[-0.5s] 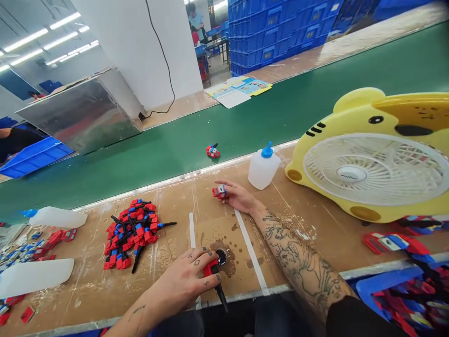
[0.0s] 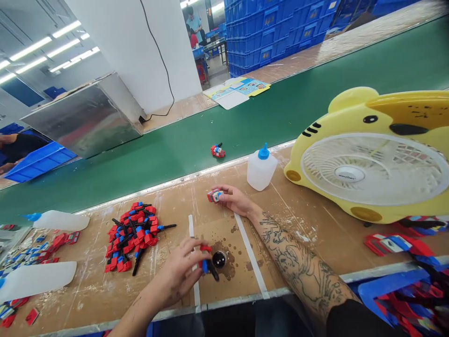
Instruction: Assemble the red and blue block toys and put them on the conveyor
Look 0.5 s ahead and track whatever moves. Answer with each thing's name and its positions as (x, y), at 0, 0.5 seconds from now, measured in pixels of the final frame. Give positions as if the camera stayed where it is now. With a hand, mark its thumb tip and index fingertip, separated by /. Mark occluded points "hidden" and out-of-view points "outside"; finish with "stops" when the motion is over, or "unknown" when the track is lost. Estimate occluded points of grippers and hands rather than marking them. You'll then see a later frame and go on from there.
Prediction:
red and blue part with black rod: (207, 262) (196, 204)
left hand: (201, 266)/(214, 259) (201, 208)/(196, 198)

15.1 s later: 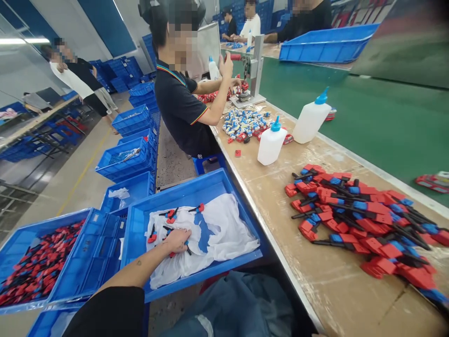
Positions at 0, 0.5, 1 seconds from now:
red and blue part with black rod: (198, 209) (200, 208) (245, 204)
left hand: (190, 245)/(189, 238) (203, 209)/(200, 206) (253, 213)/(251, 205)

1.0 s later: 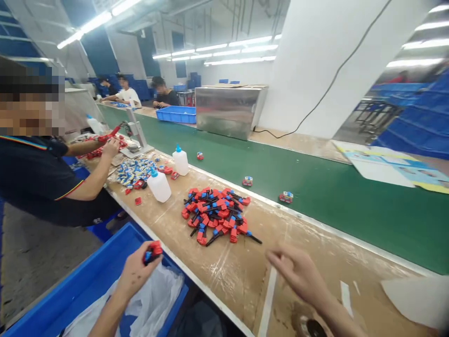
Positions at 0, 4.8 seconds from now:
red, white and blue toy body: (286, 198) (343, 258)
left hand: (159, 256)/(157, 249) (279, 270)/(269, 249)
right hand: (268, 252)/(267, 260) (378, 300)/(335, 252)

